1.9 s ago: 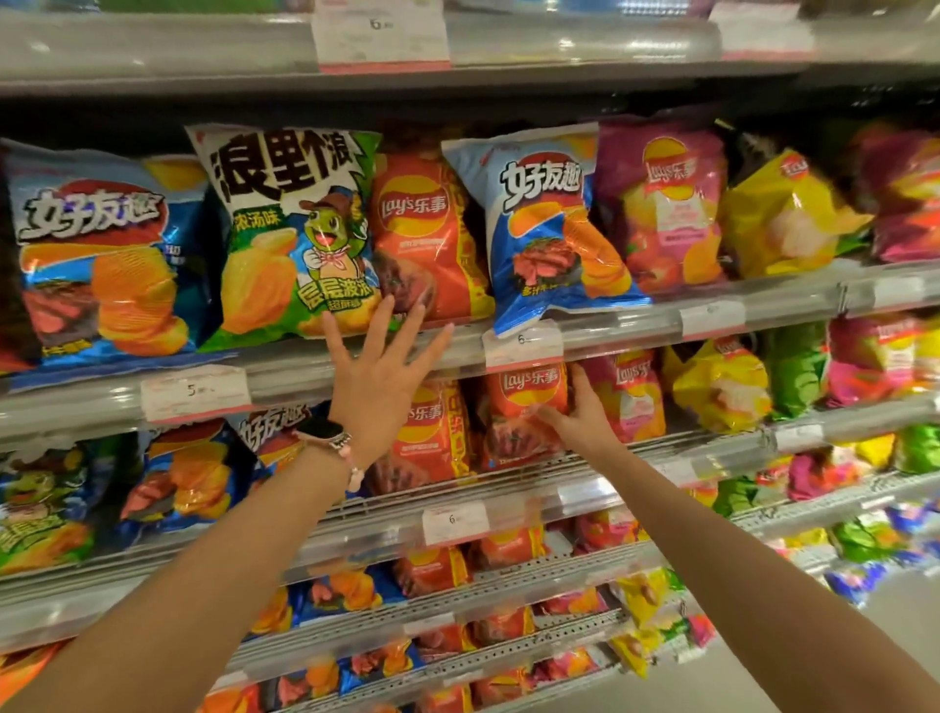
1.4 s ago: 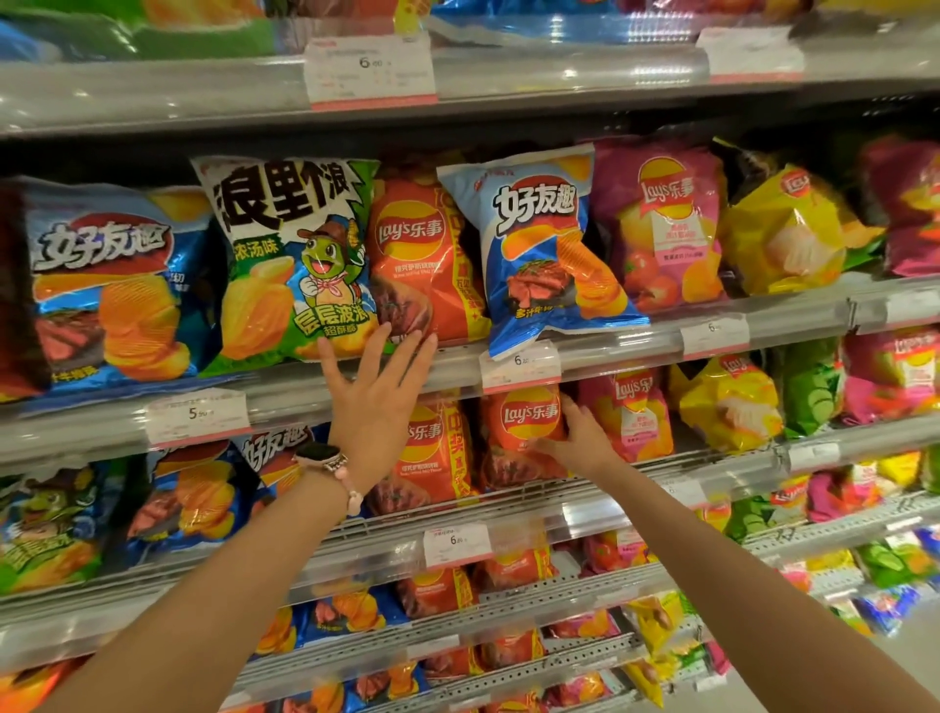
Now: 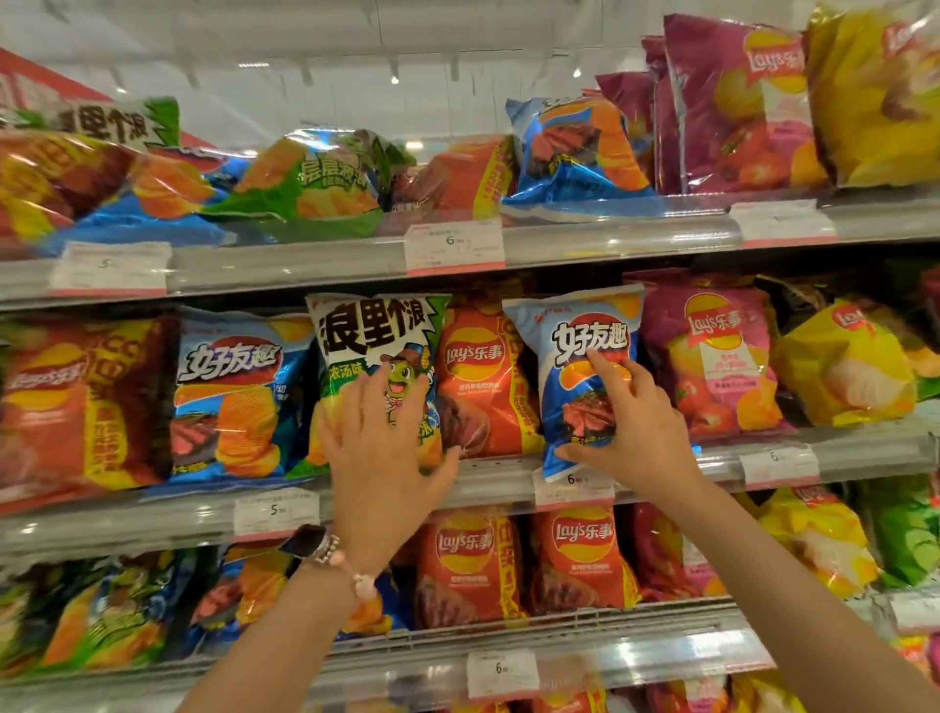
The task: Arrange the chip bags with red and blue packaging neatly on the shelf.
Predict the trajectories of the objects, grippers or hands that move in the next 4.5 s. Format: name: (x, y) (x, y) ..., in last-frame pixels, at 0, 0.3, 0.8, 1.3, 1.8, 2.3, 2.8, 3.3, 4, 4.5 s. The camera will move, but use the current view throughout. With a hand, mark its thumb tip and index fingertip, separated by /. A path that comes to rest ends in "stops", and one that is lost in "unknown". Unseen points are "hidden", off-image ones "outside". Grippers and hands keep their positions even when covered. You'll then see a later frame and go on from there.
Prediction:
blue chip bag: (585, 375) (592, 374) (591, 357) (428, 382) (349, 382) (341, 385) (265, 393) stops
green cartoon turtle chip bag: (376, 379) (383, 377) (349, 378) (229, 411) (157, 413) (182, 411) (217, 402) (233, 412) (233, 407) (161, 400)
red Lay's chip bag: (76, 407) (76, 407) (76, 407) (76, 407) (76, 407) (76, 407) (76, 407) (92, 404) (110, 404) outside
left hand: (455, 445)/(415, 379) (435, 431)/(360, 352) (400, 439)/(323, 346) (279, 488)/(151, 398) (177, 494)/(53, 400) (186, 488)/(87, 391) (211, 480)/(105, 379) (64, 431)/outside (33, 431)/(19, 417) outside
right hand: (555, 449)/(591, 349) (556, 449)/(596, 352) (551, 414)/(612, 335) (385, 454)/(450, 356) (285, 434)/(351, 360) (287, 440)/(356, 364) (134, 430)/(276, 366) (137, 436)/(246, 397) (149, 438)/(228, 404) (76, 410)/(117, 391)

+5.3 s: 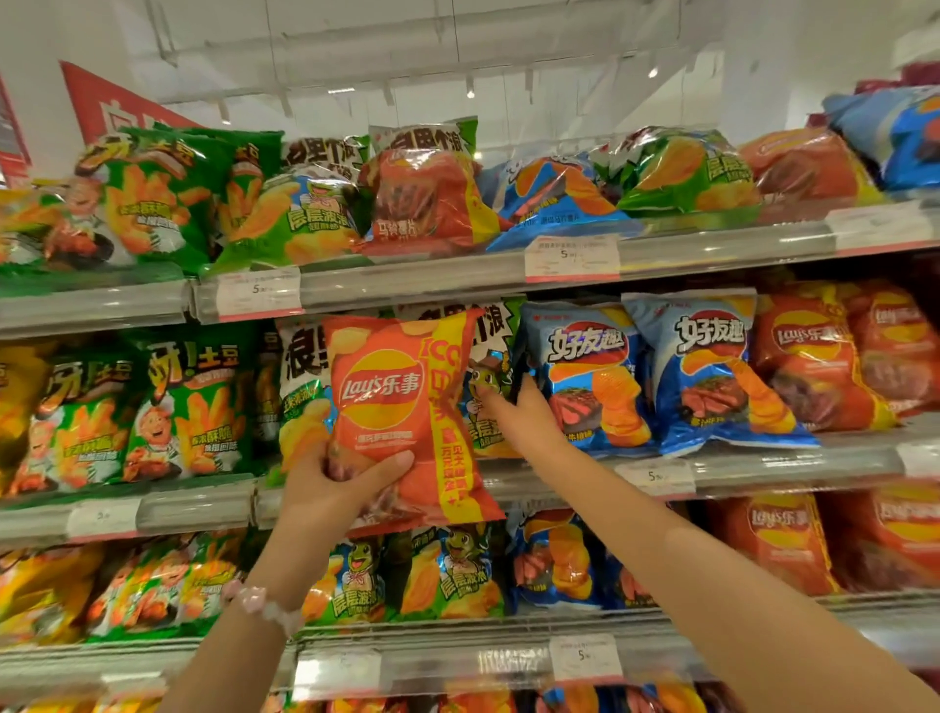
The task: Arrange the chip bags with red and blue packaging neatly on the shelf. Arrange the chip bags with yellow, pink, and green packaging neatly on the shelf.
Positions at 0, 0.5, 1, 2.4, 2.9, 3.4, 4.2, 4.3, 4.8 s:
green cartoon turtle chip bag: (485, 375) (443, 380) stops
red Lay's chip bag: (404, 422) (582, 404) (788, 388) outside outside outside stops
blue chip bag: (893, 135) (893, 135) (893, 135) (893, 135) (893, 135) (893, 135) outside outside outside
green cartoon turtle chip bag: (683, 176) (683, 176) (683, 176) (683, 176) (683, 176) (683, 176) (683, 176) (683, 176) (710, 165)
left hand: (410, 461)/(369, 427) (606, 452)/(541, 406) (721, 395)/(701, 380) outside/(925, 341) outside/(923, 335) outside (917, 261)/(865, 174) (920, 259)/(868, 176) (831, 153)/(790, 99)
right hand: (477, 379)/(515, 367) (598, 384)/(635, 351) (843, 342)/(846, 333) outside outside outside outside outside outside

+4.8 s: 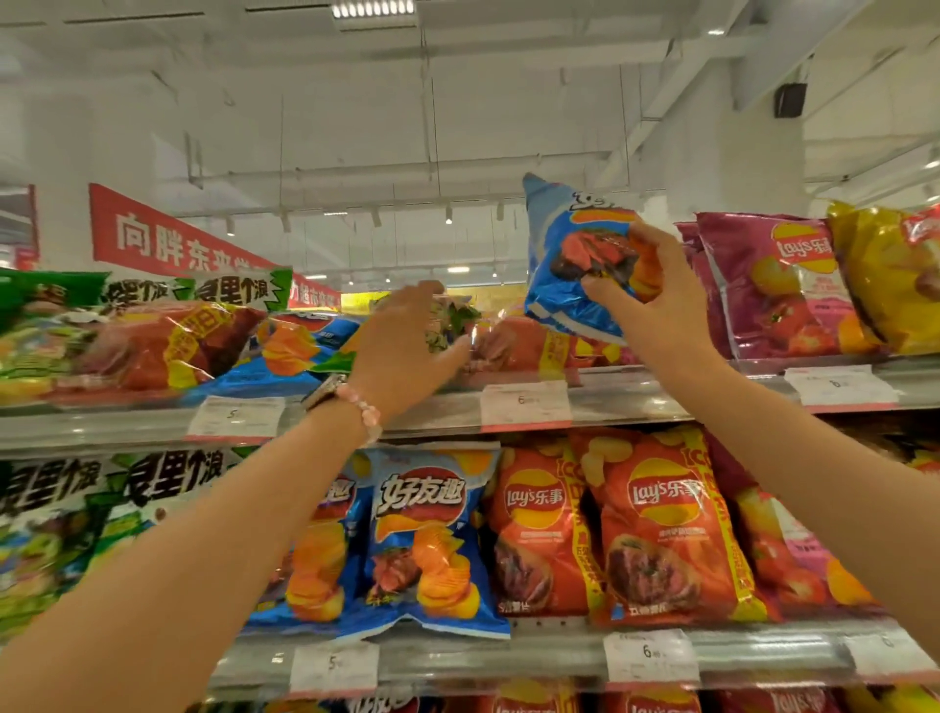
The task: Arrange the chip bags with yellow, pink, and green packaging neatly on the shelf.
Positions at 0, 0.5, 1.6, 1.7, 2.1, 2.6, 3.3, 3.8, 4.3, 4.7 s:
blue chip bag: (590, 262) (528, 278) (398, 336) (399, 338) (413, 341) stops
green cartoon turtle chip bag: (426, 331) (421, 341) (232, 258) (232, 262) (260, 276) (275, 260) (293, 257) (193, 278) (186, 328) (214, 320)
red Lay's chip bag: (162, 350) (162, 350) (162, 350) (162, 350) (162, 350) (162, 350) (194, 328) (16, 248) outside (91, 276)
left hand: (470, 337)/(442, 288) (421, 353)/(384, 300) (212, 290)/(169, 229) (212, 295)/(172, 235) (234, 321)/(196, 258) (164, 299)/(138, 253) (157, 331)/(131, 294) outside outside (45, 307)/outside
right hand: (586, 279)/(621, 224) (517, 296)/(556, 244) (359, 346)/(392, 307) (360, 347)/(395, 310) (218, 269)/(312, 253) (237, 285)/(305, 243) (260, 286)/(330, 234) (159, 297)/(232, 253) (148, 338)/(225, 324) (185, 262)/(214, 288)

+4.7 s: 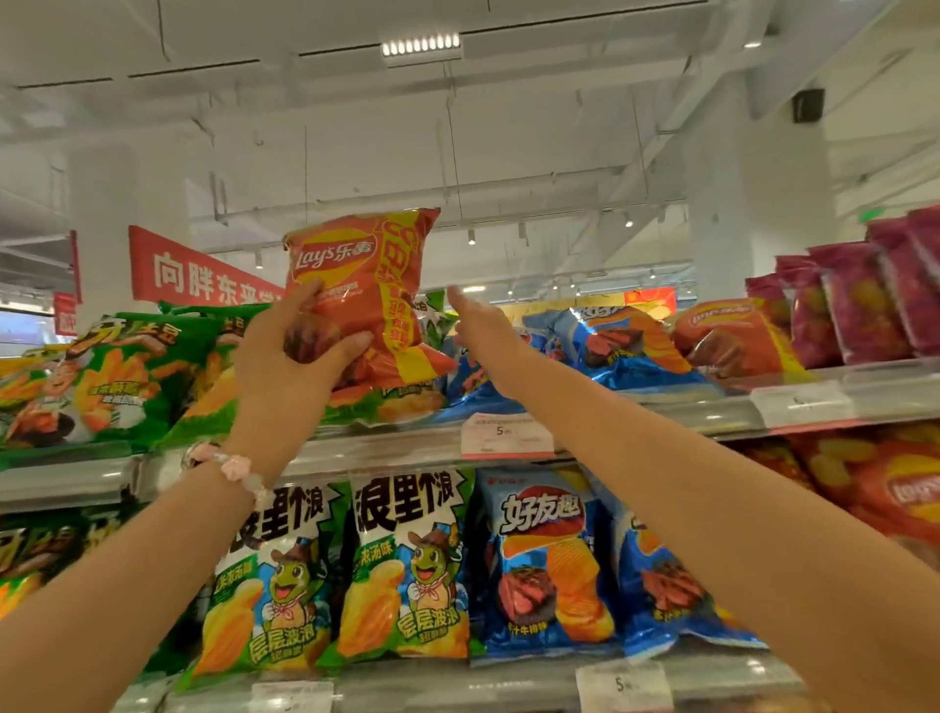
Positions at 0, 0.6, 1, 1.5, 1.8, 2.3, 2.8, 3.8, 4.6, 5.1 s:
red Lay's chip bag: (363, 301) (746, 288) outside (931, 281) (922, 289) (908, 296) (873, 313) outside stops
left hand: (367, 332)/(316, 271) (735, 327)/(648, 251) (869, 289)/(830, 297) (879, 310)/(829, 307) (877, 310)/(813, 279) (877, 312)/(817, 290) (847, 319)/(802, 306) outside outside outside
right hand: (448, 283)/(446, 308) (690, 283)/(721, 259) (907, 274)/(907, 235) (935, 324)/(930, 281) (933, 318)/(924, 279) (936, 319)/(931, 283) outside outside outside outside

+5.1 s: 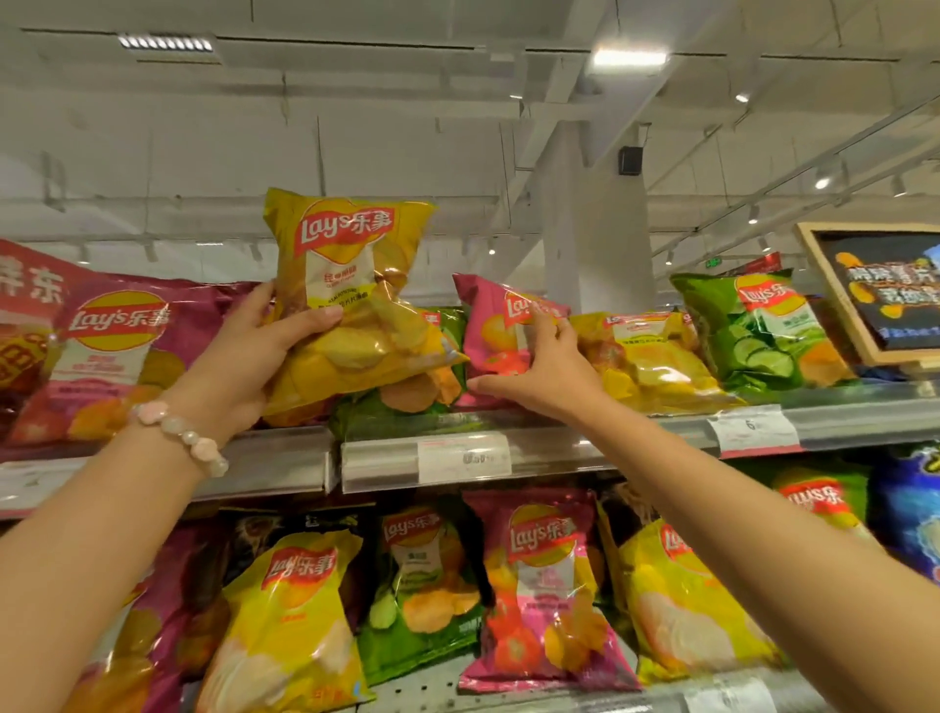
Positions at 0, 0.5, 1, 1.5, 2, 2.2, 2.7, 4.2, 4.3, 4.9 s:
yellow Lay's chip bag: (350, 301) (302, 306) (126, 306) (2, 322) outside outside outside (590, 311) (622, 310) (639, 313)
pink Lay's chip bag: (507, 338) (516, 334) (404, 271) (268, 324) (280, 331) (292, 328) (296, 346) (278, 334) stops
left hand: (339, 308)/(323, 273) (292, 321)/(274, 282) (92, 331)/(98, 279) outside outside outside outside (602, 352)/(539, 294) (631, 348)/(570, 293) (671, 345)/(591, 297)
right hand: (468, 380)/(533, 300) (479, 356)/(526, 312) (350, 321)/(406, 255) (183, 381)/(249, 309) (195, 394)/(252, 320) (224, 385)/(269, 323) (218, 396)/(268, 341) (613, 337)/(617, 298) (646, 334)/(646, 293) (748, 375)/(776, 311)

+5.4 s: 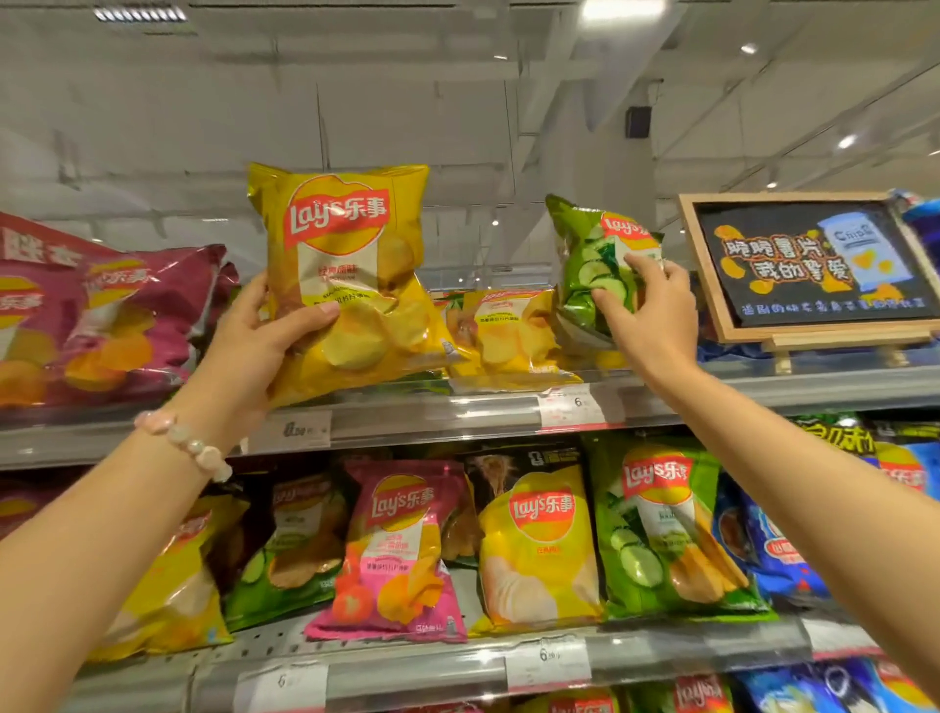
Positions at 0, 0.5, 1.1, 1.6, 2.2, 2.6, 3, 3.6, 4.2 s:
yellow Lay's chip bag: (345, 279) (238, 252) (269, 281) (440, 260) (617, 259) (622, 306) (615, 316) (627, 323) (627, 323)
green Lay's cucumber chip bag: (605, 275) (420, 291) (426, 312) (384, 321) stops
left hand: (336, 305)/(315, 264) (212, 273)/(208, 235) (230, 308)/(238, 264) (435, 286)/(414, 246) (546, 422)/(535, 321) (541, 431)/(530, 342) (543, 431)/(533, 342) (560, 543)/(547, 470) (579, 682)/(574, 539)
right hand: (599, 286)/(628, 254) (364, 306)/(387, 266) (375, 310)/(384, 307) (442, 246)/(455, 243) (608, 256)/(652, 217) (619, 299)/(636, 284) (622, 304)/(663, 287) (656, 441)/(670, 396) (645, 574)/(693, 482)

